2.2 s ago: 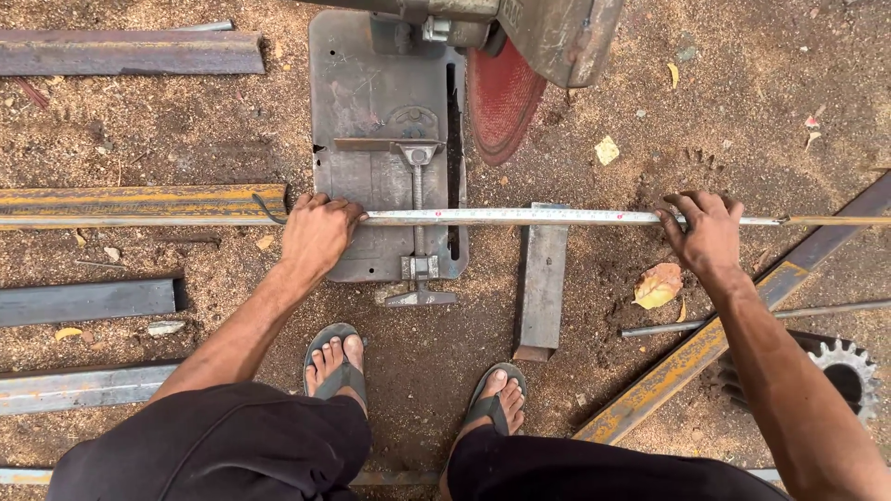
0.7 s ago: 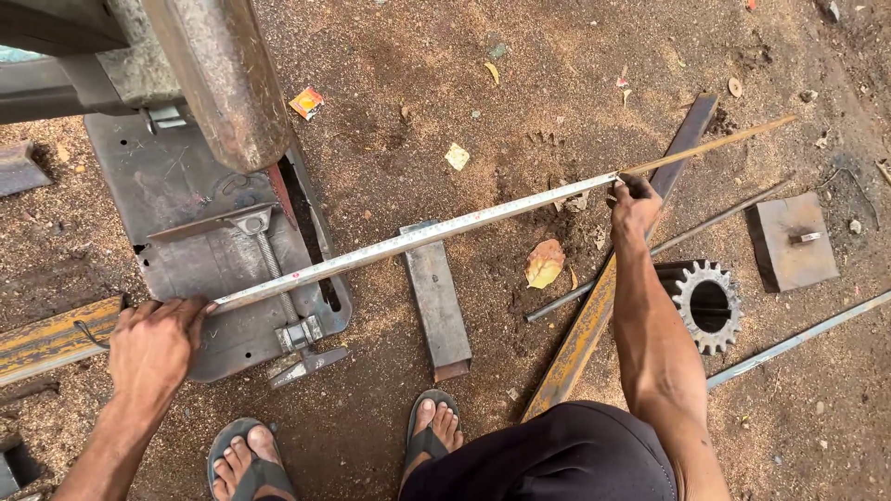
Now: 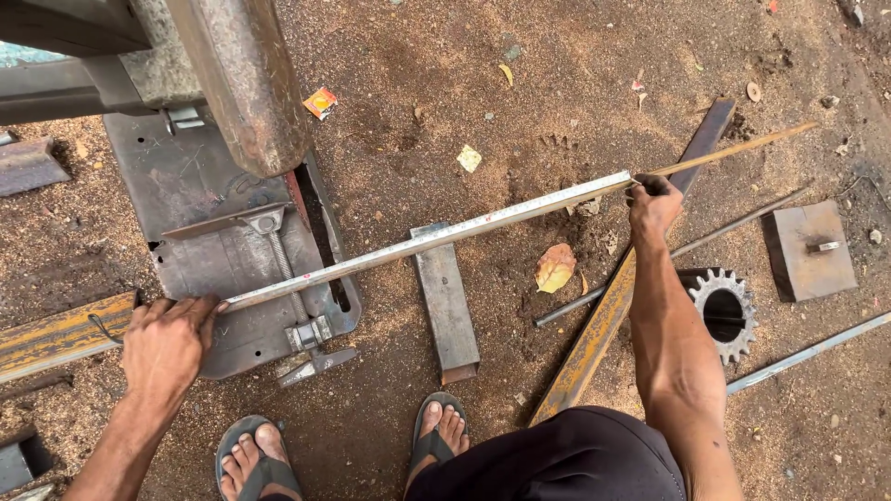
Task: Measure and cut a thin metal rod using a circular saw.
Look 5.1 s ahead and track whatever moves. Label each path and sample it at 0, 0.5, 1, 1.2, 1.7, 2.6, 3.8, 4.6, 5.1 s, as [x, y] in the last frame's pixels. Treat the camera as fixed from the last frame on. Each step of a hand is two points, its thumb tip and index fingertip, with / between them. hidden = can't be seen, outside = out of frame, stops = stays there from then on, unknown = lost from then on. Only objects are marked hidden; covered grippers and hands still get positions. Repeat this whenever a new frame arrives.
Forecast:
thin rusty metal rod: [411, 250] [411, 252] [409, 253] [411, 254] [394, 260] [378, 265] [354, 267] [426, 226] [430, 225]
tape measure: [425, 241] [425, 244] [427, 245] [425, 245] [439, 245] [442, 245] [456, 241] [427, 222] [430, 223]
left hand: [210, 318]/[213, 301] [209, 316]/[212, 299] [206, 314]/[210, 301] [208, 315]/[209, 302] [222, 309]/[221, 299] [217, 305]/[218, 298] [234, 296]/[229, 288] [225, 290]/[222, 278] [230, 291]/[223, 281]
right hand: [637, 184]/[637, 176] [642, 186]/[640, 175] [634, 179]/[635, 176] [629, 178]/[633, 179] [638, 179]/[641, 180] [642, 188]/[646, 193] [651, 183]/[655, 189] [651, 162]/[654, 165] [645, 162]/[645, 157]

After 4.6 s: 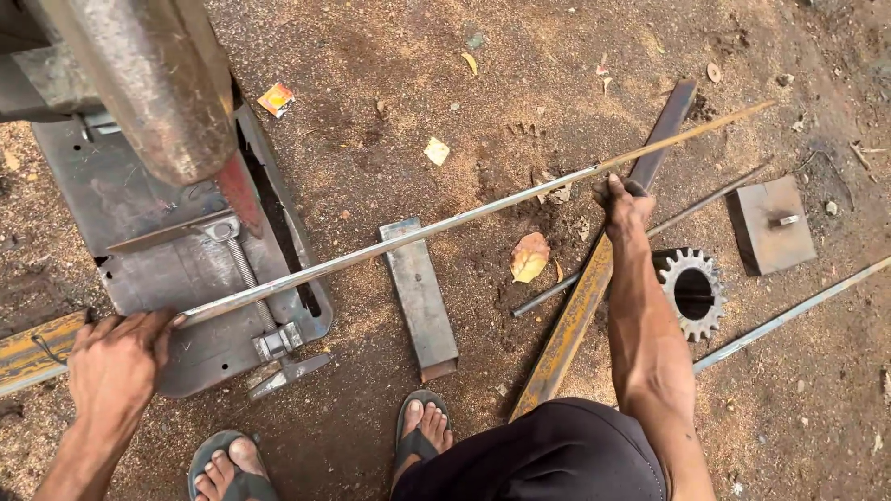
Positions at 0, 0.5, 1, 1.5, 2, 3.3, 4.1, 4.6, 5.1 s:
thin rusty metal rod: [390, 248] [394, 246] [396, 249] [394, 250] [391, 252] [370, 280] [370, 280] [510, 218] [511, 211]
tape measure: [390, 244] [393, 244] [396, 244] [396, 246] [395, 249] [420, 275] [483, 251] [538, 220] [528, 216]
left hand: [170, 329]/[167, 316] [176, 329]/[169, 319] [177, 331]/[175, 318] [179, 330]/[177, 316] [180, 330]/[178, 318] [233, 376]/[225, 360] [214, 339]/[203, 334] [282, 299]/[268, 293] [258, 291]/[248, 280]
right hand: [616, 174]/[619, 176] [610, 174]/[610, 168] [606, 172]/[605, 168] [608, 176]/[602, 174] [618, 188]/[615, 178] [416, 339]/[404, 326] [679, 197]/[672, 202] [640, 190]/[642, 194] [623, 193]/[622, 196]

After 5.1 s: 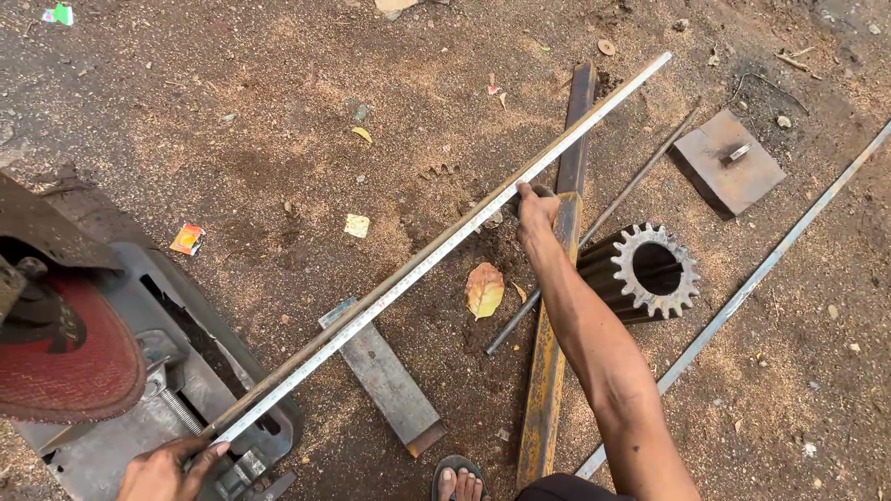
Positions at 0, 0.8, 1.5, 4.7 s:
thin rusty metal rod: [418, 259] [403, 268] [408, 275] [201, 426]
left hand: [218, 452]/[206, 443] [215, 449]/[200, 446] [207, 446]/[190, 447] outside
right hand: [522, 182]/[524, 184] [518, 182]/[525, 183] [515, 183]/[515, 185] [501, 457]/[519, 424]

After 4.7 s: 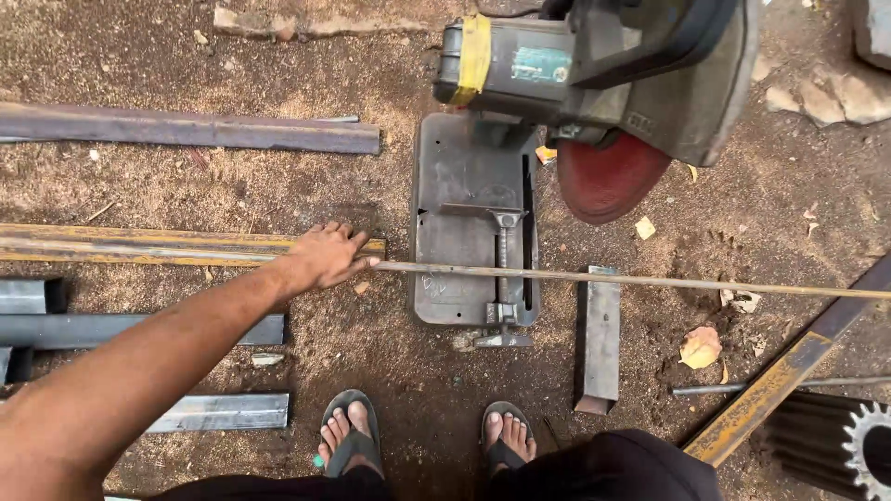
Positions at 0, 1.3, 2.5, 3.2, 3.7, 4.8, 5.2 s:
thin rusty metal rod: [445, 269] [461, 226] [394, 233] [402, 223] [402, 223] [387, 224] [378, 221]
tape measure: hidden [607, 429] [555, 389] stops
circular chop saw with red blade: [571, 111] [571, 111] [576, 87] [526, 143] stops
left hand: [369, 261]/[356, 241] [279, 200]/[275, 191] [314, 225]/[286, 243] [321, 226]/[307, 233] [322, 218]/[299, 240] [324, 222]/[298, 241] [321, 212]/[294, 233]
right hand: [588, 482]/[617, 472] [593, 412]/[604, 405] outside [533, 106]/[556, 72] [540, 115]/[561, 74] [544, 129]/[573, 96] [539, 130]/[571, 89]

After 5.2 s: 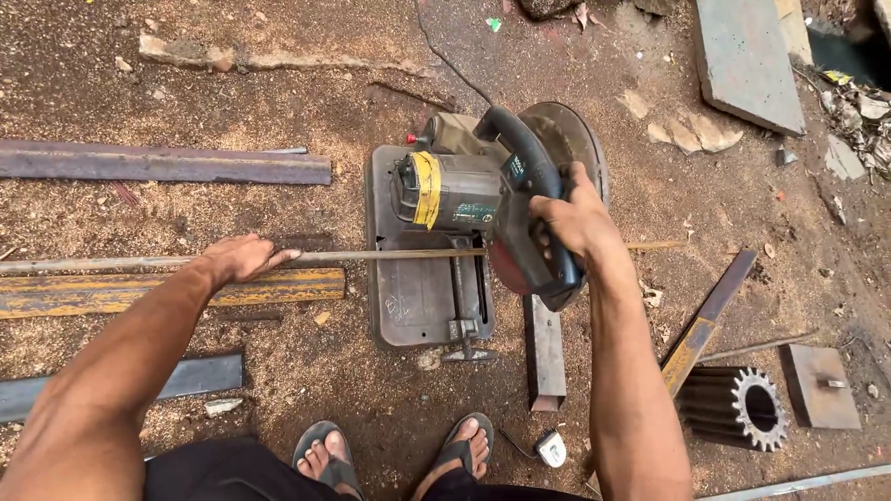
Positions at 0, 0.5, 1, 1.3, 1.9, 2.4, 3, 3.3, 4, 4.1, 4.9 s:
right hand: [533, 206]/[558, 169] [534, 209]/[560, 173] [531, 210]/[552, 176] [532, 212]/[552, 178] [532, 217]/[553, 183] [530, 220]/[554, 183] [530, 221]/[552, 183] [528, 221]/[553, 182] [529, 223]/[551, 185] stops

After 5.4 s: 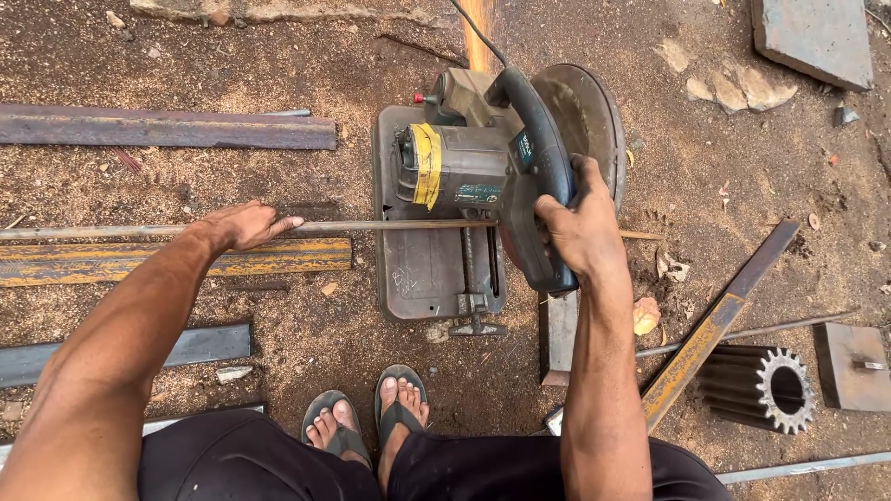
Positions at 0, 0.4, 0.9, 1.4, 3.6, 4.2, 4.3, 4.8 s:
thin rusty metal rod: [313, 225] [312, 225] [305, 225] [297, 222] outside outside outside outside
circular chop saw with red blade: [510, 178] [511, 186] [535, 138] [544, 94] stops
left hand: [297, 221]/[262, 241] [301, 219]/[266, 239] [302, 221]/[274, 236] [287, 239]/[272, 209] [206, 418]/[190, 425] outside [35, 450]/[0, 438] outside/[259, 486]
right hand: [540, 202]/[565, 158] [534, 224]/[565, 183] [588, 80]/[615, 53] [650, 410]/[651, 358] unknown

